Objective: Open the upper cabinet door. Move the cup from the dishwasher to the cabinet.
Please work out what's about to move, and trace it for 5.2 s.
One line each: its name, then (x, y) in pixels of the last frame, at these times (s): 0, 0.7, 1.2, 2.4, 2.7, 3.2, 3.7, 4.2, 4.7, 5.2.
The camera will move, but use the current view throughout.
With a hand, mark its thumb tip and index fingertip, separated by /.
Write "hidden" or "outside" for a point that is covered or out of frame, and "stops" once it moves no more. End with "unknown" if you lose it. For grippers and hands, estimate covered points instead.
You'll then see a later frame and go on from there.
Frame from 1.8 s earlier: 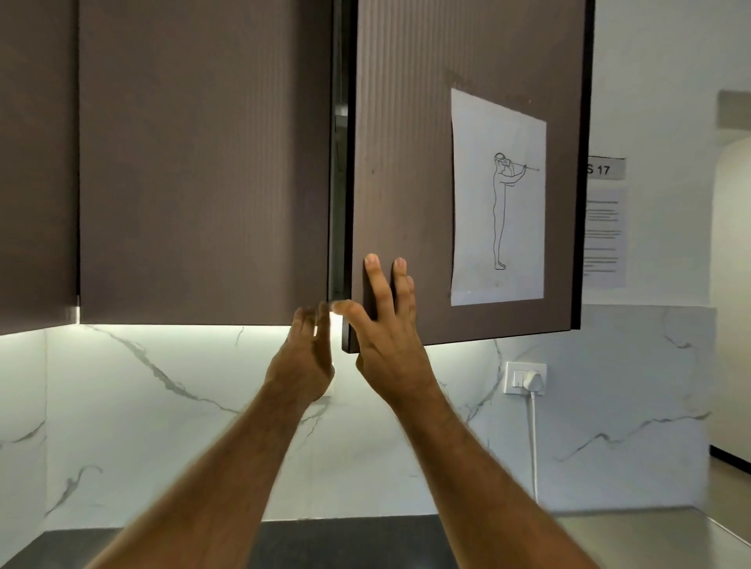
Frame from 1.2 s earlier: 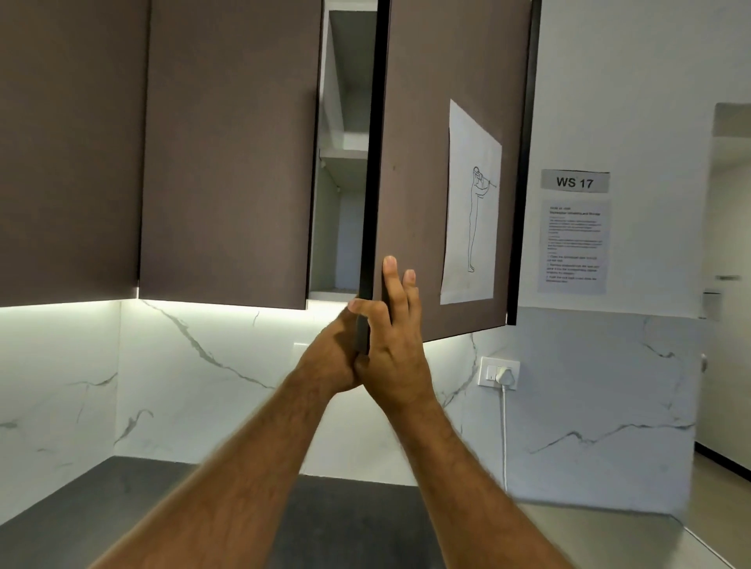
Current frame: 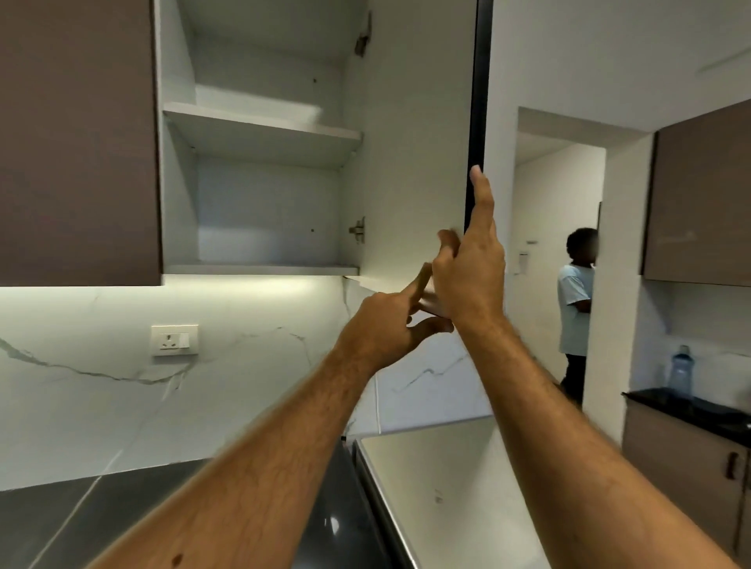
brown upper cabinet door: (422, 147) (464, 157) (460, 202) (430, 282) stops
left hand: (455, 318)/(432, 271) (479, 319)/(474, 280) (472, 331)/(475, 287) outside outside outside outside outside outside outside
right hand: (443, 232)/(485, 170) (517, 241)/(561, 196) (517, 251)/(560, 205) outside outside outside outside outside outside outside

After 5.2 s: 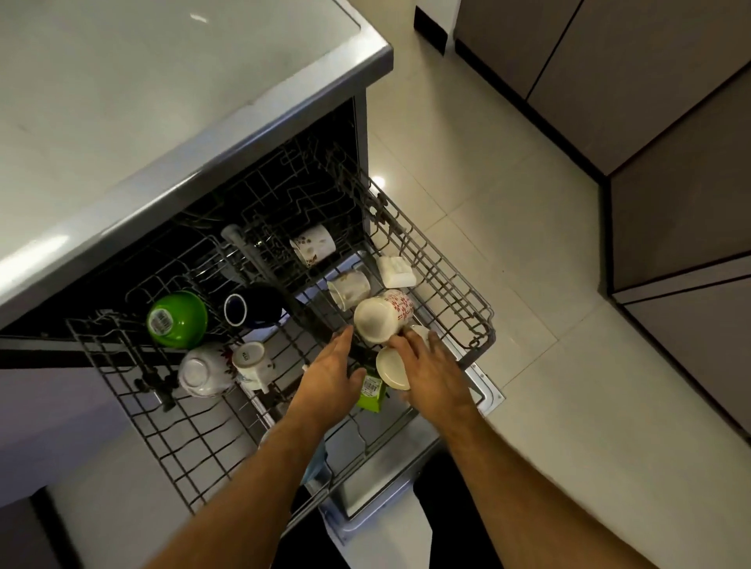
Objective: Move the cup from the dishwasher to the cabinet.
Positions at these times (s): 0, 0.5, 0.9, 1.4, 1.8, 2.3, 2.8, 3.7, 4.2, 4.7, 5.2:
white mug with red flowers: (381, 317) (381, 317) (383, 316) (351, 341) (220, 416) outside hidden hidden hidden hidden hidden
cream mug with black geometric pattern: (399, 364) (409, 366) (437, 340) (443, 341) (378, 410) outside hidden hidden hidden hidden hidden
left hand: (365, 367)/(346, 321) (364, 365)/(347, 308) (407, 339)/(352, 298) (379, 359)/(326, 325) (244, 460)/(184, 376) unknown
right hand: (402, 399)/(392, 340) (389, 394)/(417, 336) (409, 348)/(459, 310) (412, 350)/(469, 305) (316, 436)/(405, 350) outside unknown

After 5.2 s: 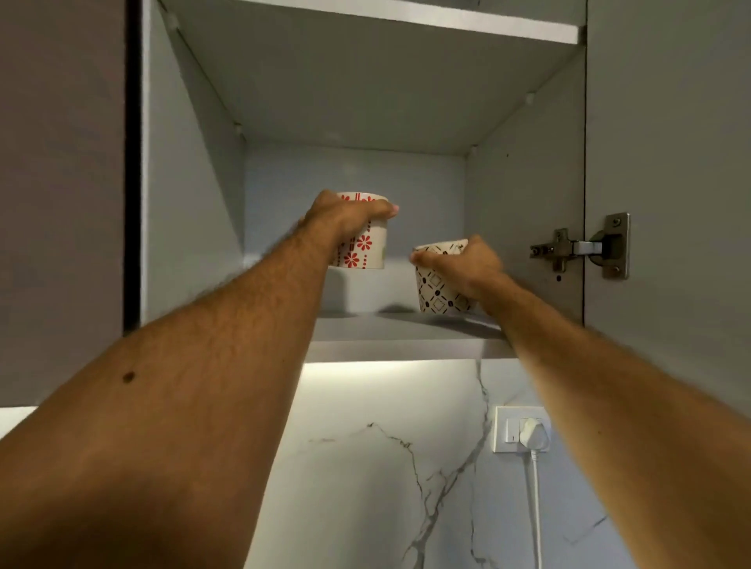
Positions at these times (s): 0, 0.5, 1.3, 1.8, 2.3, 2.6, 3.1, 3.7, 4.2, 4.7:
white mug with red flowers: (359, 231) (404, 245) (421, 285) (428, 288) (431, 287) stops
cream mug with black geometric pattern: (444, 278) (458, 286) (469, 289) (470, 290) (469, 290) (468, 289) (466, 289) (466, 288) stops
left hand: (399, 206)/(352, 208) (436, 230)/(407, 231) (440, 270)/(418, 270) (437, 274)/(428, 277) (431, 292)/(419, 289) (434, 293)/(426, 287) (433, 289)/(429, 287) (430, 280)/(431, 284) (427, 290)/(433, 285) (420, 268)/(424, 268)
right hand: (415, 252)/(452, 251) (427, 260)/(469, 258) (445, 268)/(483, 260) (454, 267)/(480, 256) (457, 272)/(485, 246) (458, 269)/(480, 250) (450, 279)/(475, 255) (477, 263)/(474, 258) (467, 266)/(471, 259) (472, 261)/(479, 249)

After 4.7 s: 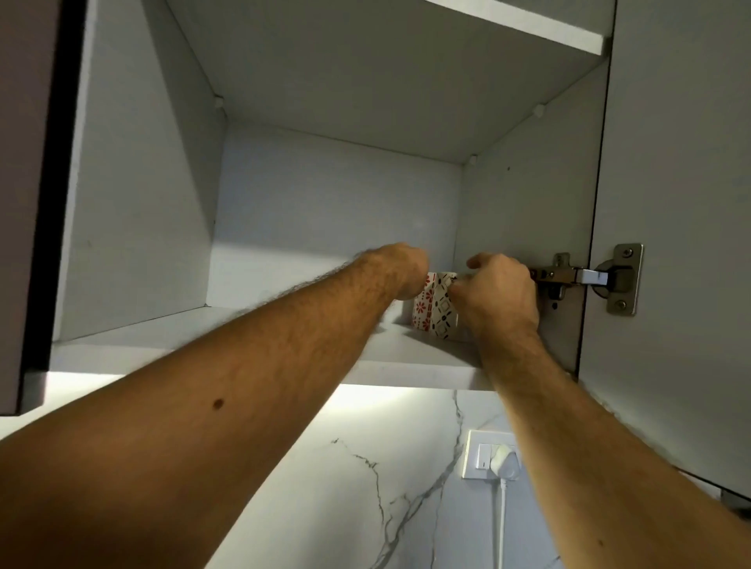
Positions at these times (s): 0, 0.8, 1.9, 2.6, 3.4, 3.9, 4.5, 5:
cream mug with black geometric pattern: (447, 305) (463, 305) stops
left hand: (406, 279)/(410, 280) (381, 323)/(377, 309) unknown
right hand: (462, 278)/(471, 266) (445, 326)/(466, 316) unknown

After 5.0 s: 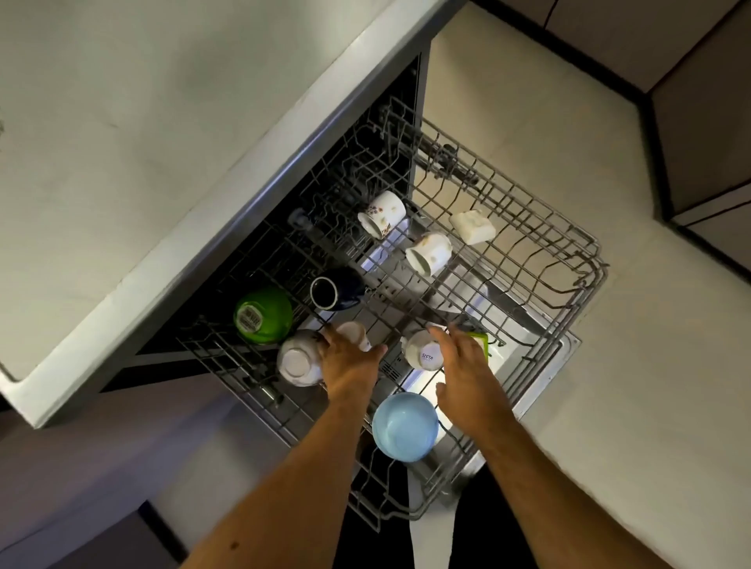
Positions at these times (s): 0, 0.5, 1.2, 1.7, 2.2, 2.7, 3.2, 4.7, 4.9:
small white footed cup: (351, 337) (340, 348) (381, 446) outside hidden hidden hidden hidden hidden
white teacup with dark patterned band: (424, 350) (419, 354) (505, 393) outside hidden hidden hidden hidden hidden
left hand: (384, 340)/(325, 328) (364, 349)/(333, 340) (429, 475)/(400, 436) outside unknown
right hand: (440, 388)/(432, 328) (416, 378)/(420, 338) (475, 432)/(501, 366) outside unknown

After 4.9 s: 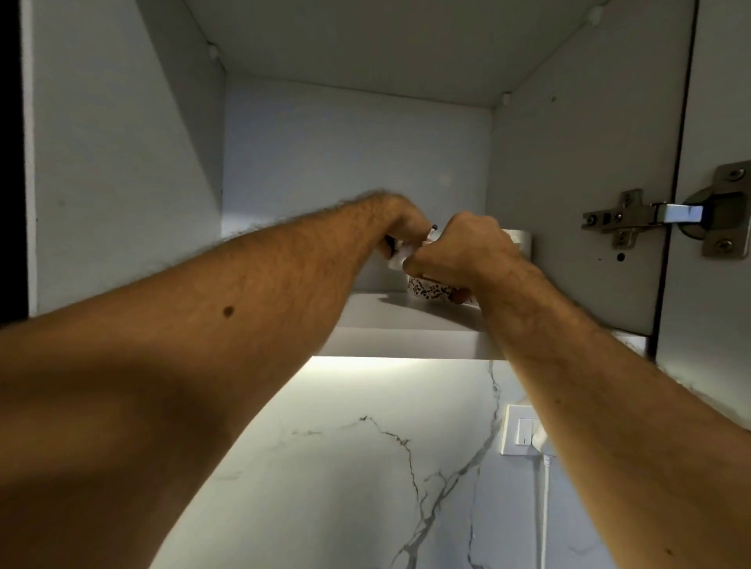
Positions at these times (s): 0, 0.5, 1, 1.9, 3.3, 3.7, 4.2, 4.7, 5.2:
small white footed cup: (408, 251) (406, 269) (397, 277) (401, 273) (406, 273) (406, 273) (406, 273) (406, 273) hidden
left hand: (416, 246)/(413, 252) (413, 264)/(408, 267) (406, 271)/(400, 276) (394, 261)/(385, 261) (360, 278)/(363, 268) (385, 255)/(374, 250) (603, 386)/(567, 385) unknown
right hand: (408, 255)/(440, 249) (410, 271)/(440, 250) (438, 257)/(433, 247) (433, 262)/(432, 246) (428, 259)/(438, 243) (438, 229)/(467, 267) (673, 415)/(750, 524) unknown

